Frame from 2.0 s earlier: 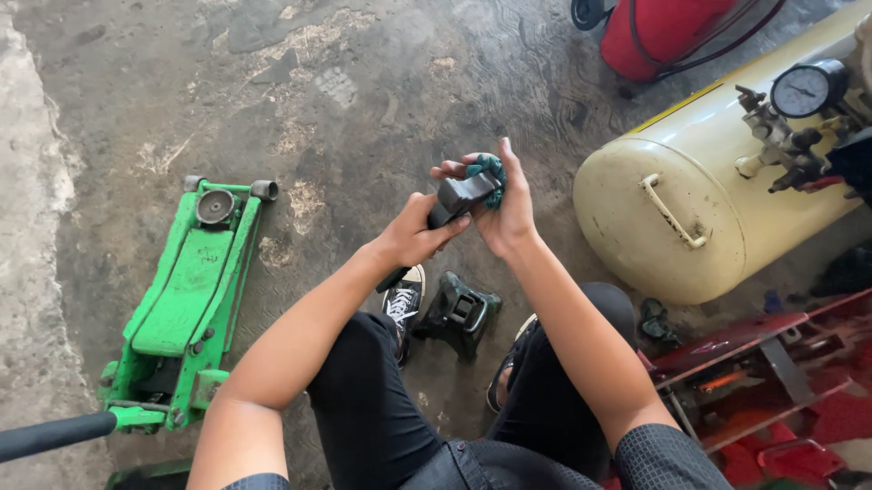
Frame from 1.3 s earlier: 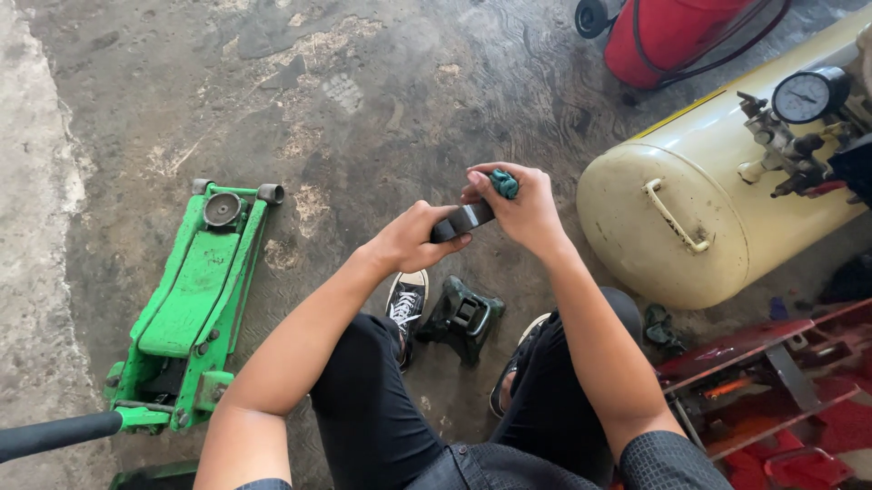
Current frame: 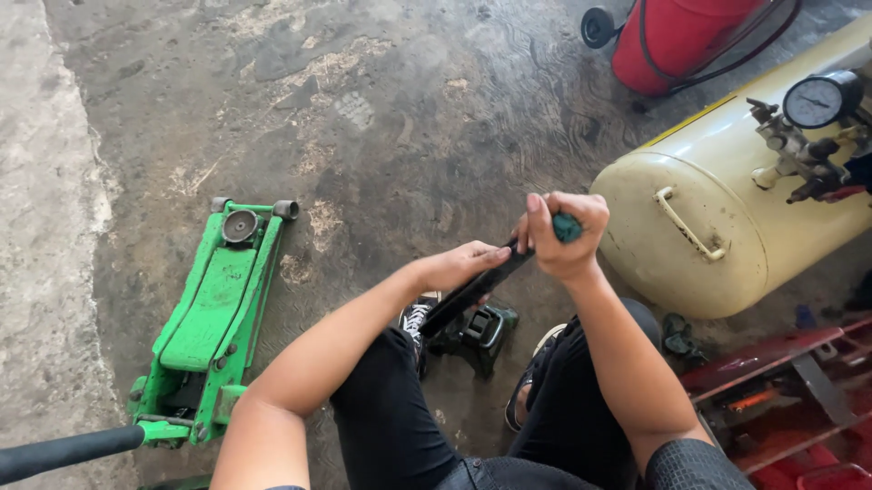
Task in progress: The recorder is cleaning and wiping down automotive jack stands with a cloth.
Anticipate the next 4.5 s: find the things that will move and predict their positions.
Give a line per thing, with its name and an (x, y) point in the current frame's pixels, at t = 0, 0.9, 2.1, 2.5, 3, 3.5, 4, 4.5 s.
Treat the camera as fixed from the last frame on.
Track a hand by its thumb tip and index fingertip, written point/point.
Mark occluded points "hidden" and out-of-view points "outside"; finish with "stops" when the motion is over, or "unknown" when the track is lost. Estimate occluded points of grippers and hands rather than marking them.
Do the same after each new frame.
black toothed jack stand post: (488, 279) (486, 252) (447, 228) (441, 242) (471, 249) (458, 239) (459, 238) (468, 243)
teal cleaning cloth: (565, 227) (528, 219) (570, 177) (538, 178) (513, 178) (519, 184) (515, 179) (552, 161)
left hand: (504, 253)/(501, 283) (505, 267)/(472, 259) (463, 206)/(454, 234) (456, 209)/(450, 230) (493, 243)/(480, 241) (475, 229)/(466, 226) (476, 227)/(469, 225) (488, 233)/(477, 227)
right hand: (528, 191)/(538, 230) (515, 197)/(516, 192) (552, 157)/(556, 146) (547, 178)/(537, 154) (505, 182)/(510, 155) (514, 184)/(512, 162) (509, 181)/(509, 160) (545, 161)/(555, 144)

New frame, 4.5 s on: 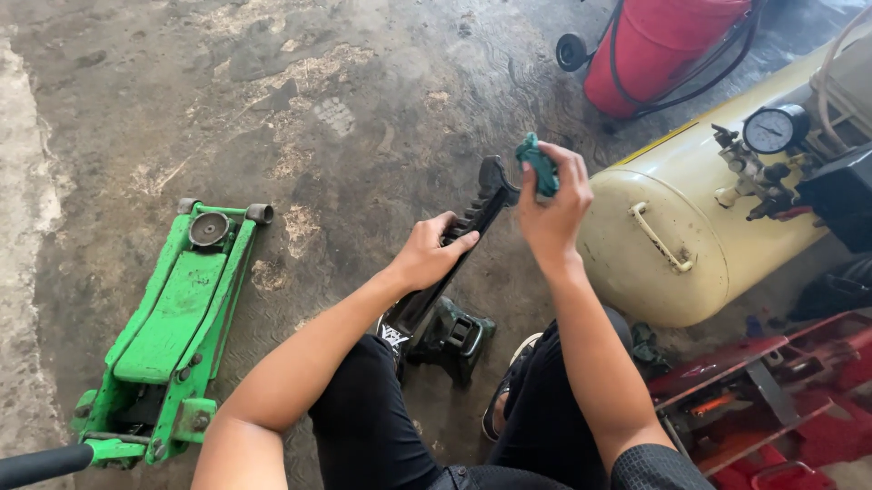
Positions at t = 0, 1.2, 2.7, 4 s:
black toothed jack stand post: (454, 245) (437, 241) (434, 228) (431, 236)
teal cleaning cloth: (537, 165) (448, 202) (429, 261) (465, 195)
left hand: (474, 234)/(463, 229) (430, 197)/(452, 220) (402, 184)/(450, 207) (425, 202)/(444, 227)
right hand: (530, 165)/(540, 149) (462, 199)/(457, 181) (441, 273)/(418, 252) (464, 201)/(454, 176)

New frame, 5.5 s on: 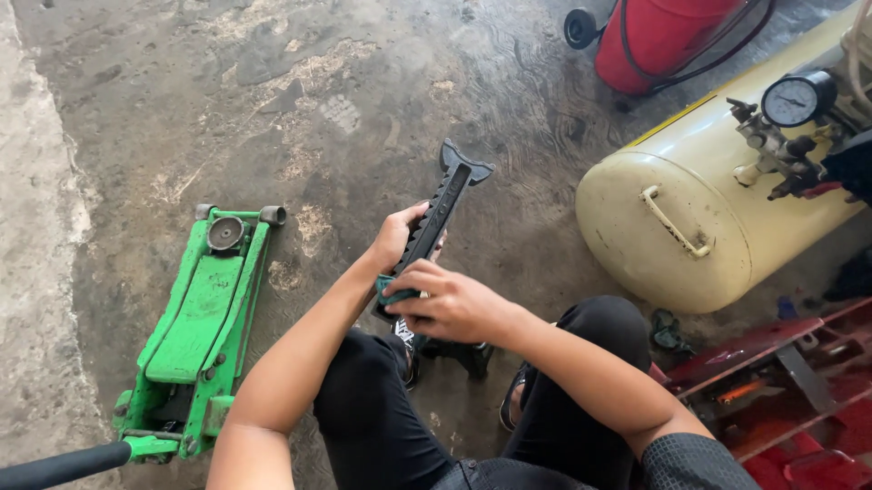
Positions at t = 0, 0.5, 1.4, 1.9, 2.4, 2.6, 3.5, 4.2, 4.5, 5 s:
black toothed jack stand post: (431, 226) (431, 240) (436, 248) (441, 254) (433, 246) (437, 229) (435, 261) (433, 245) (431, 219) (463, 232)
teal cleaning cloth: (395, 290) (473, 191) (484, 178) (485, 168) (477, 186) (431, 260) (442, 241) (452, 214) (477, 200) (482, 225)
left hand: (423, 204)/(438, 218) (432, 207)/(447, 225) (439, 210)/(450, 240) (447, 218)/(457, 231) (434, 209)/(447, 236) (428, 205)/(444, 227) (439, 227)/(453, 245) (428, 206)/(446, 234) (425, 197)/(433, 205) (454, 211)/(449, 230)
right hand: (411, 315)/(395, 304) (471, 199)/(469, 181) (485, 181)/(484, 166) (486, 168)/(487, 157) (469, 191)/(473, 178) (428, 264)/(433, 250) (432, 226)/(438, 213) (439, 214)/(441, 202) (470, 177)/(478, 188) (476, 182)/(466, 207)

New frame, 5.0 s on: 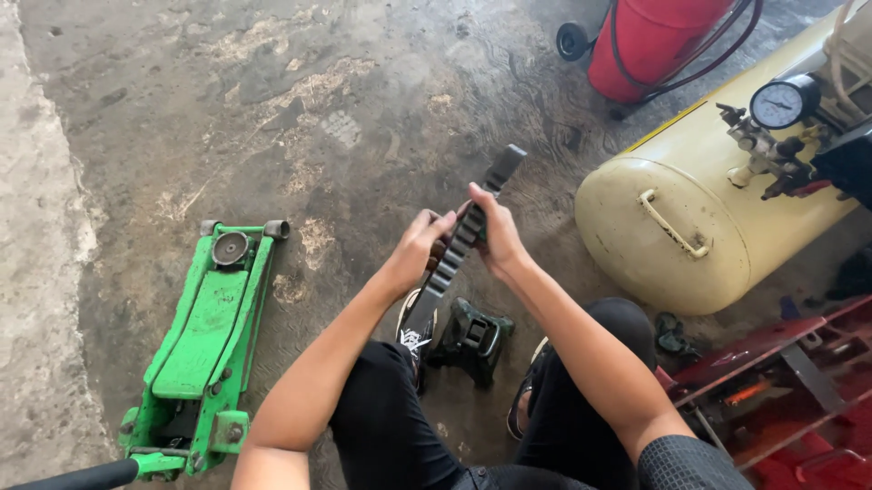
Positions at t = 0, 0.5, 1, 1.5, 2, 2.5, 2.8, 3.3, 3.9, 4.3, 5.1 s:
black toothed jack stand post: (461, 238) (442, 226) (471, 225) (464, 232) (462, 240) (449, 226) (445, 244) (450, 242) (449, 249) (443, 249) (452, 244)
teal cleaning cloth: (480, 231) (499, 203) (434, 258) (437, 256) (439, 254) (422, 262) (442, 239) (470, 219) (467, 215) (453, 234) (488, 186)
left hand: (452, 218)/(447, 236) (431, 199)/(450, 240) (445, 227)/(453, 254) (448, 228)/(459, 252) (445, 244)/(460, 254) (437, 227)/(451, 234) (439, 227)/(453, 245) (446, 224)/(457, 251) stops
right hand: (473, 189)/(463, 214) (477, 181)/(493, 202) (417, 270)/(425, 258) (402, 309)/(411, 295) (418, 264)/(434, 232) (407, 276)/(421, 246) (438, 244)/(446, 227) (456, 220)/(463, 210) (451, 216)/(463, 208) (435, 229)/(448, 224) (471, 175)/(488, 175)

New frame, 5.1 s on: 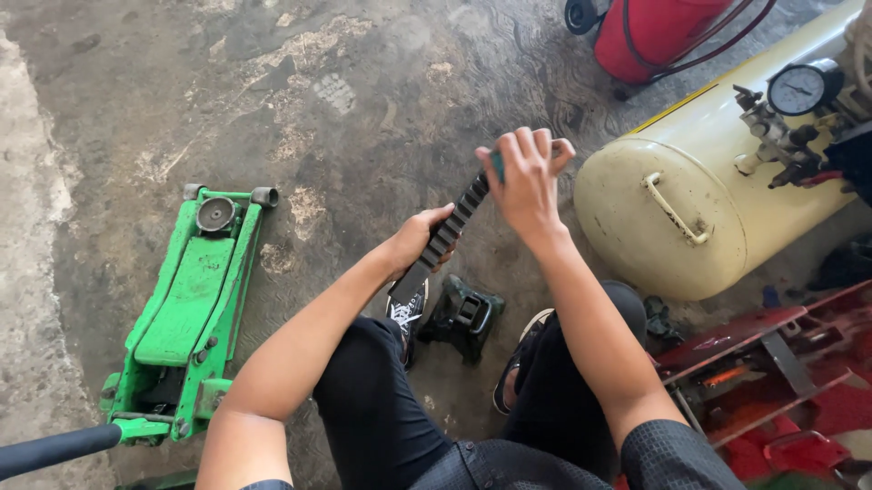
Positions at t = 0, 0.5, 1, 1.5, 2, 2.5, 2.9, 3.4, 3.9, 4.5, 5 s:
black toothed jack stand post: (455, 225) (457, 221) (459, 229) (440, 229) (438, 236) (438, 250) (430, 239) (418, 235) (408, 220) (411, 228) (432, 235)
teal cleaning cloth: (496, 166) (512, 172) (522, 169) (506, 144) (528, 138) (446, 168) (442, 155) (410, 189) (385, 312) (387, 297) (480, 140)
left hand: (449, 205)/(455, 235) (461, 214)/(450, 235) (466, 224)/(461, 225) (451, 236)/(446, 225) (425, 209)/(452, 238) (414, 202)/(461, 230) (403, 197)/(450, 227) (369, 190)/(429, 214) (336, 192)/(423, 215) (341, 190)/(424, 210) (383, 202)/(446, 225)
right hand: (478, 153)/(496, 154) (515, 131)/(504, 148) (514, 140)/(502, 153) (485, 124)/(480, 134) (530, 110)/(512, 132) (443, 174)/(442, 154) (449, 178)/(440, 149) (428, 210)/(416, 192) (405, 336)/(378, 317) (428, 312)/(390, 299) (483, 159)/(474, 143)

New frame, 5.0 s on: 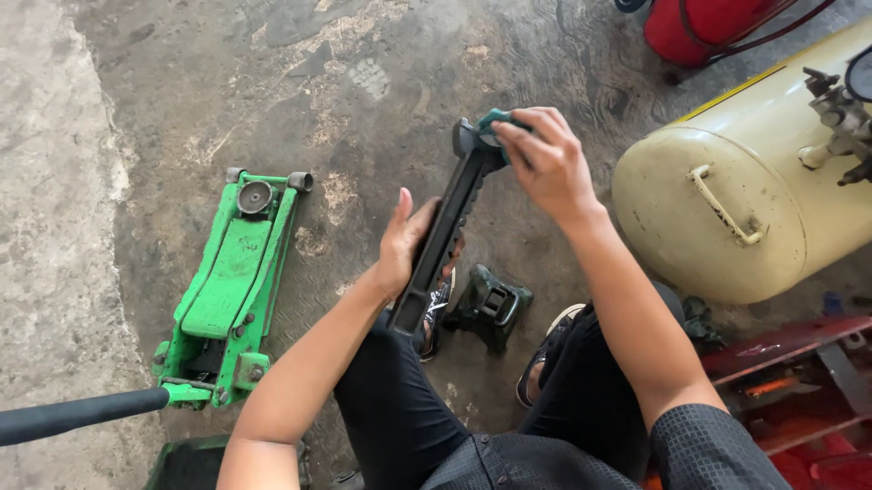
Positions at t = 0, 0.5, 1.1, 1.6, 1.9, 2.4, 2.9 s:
teal cleaning cloth: (497, 127) (508, 146) (515, 150) (415, 229) (425, 215) (430, 203) (494, 173)
left hand: (397, 188)/(461, 212) (451, 220)/(457, 223) (468, 229)/(459, 228) (389, 185)/(453, 207) (378, 184)/(453, 206) (385, 185)/(451, 213) (383, 183)/(453, 196)
right hand: (500, 147)/(491, 129) (498, 139)/(494, 134) (496, 146)/(489, 132) (422, 263)/(412, 249) (432, 236)/(418, 222) (435, 216)/(425, 203) (501, 145)/(494, 155)

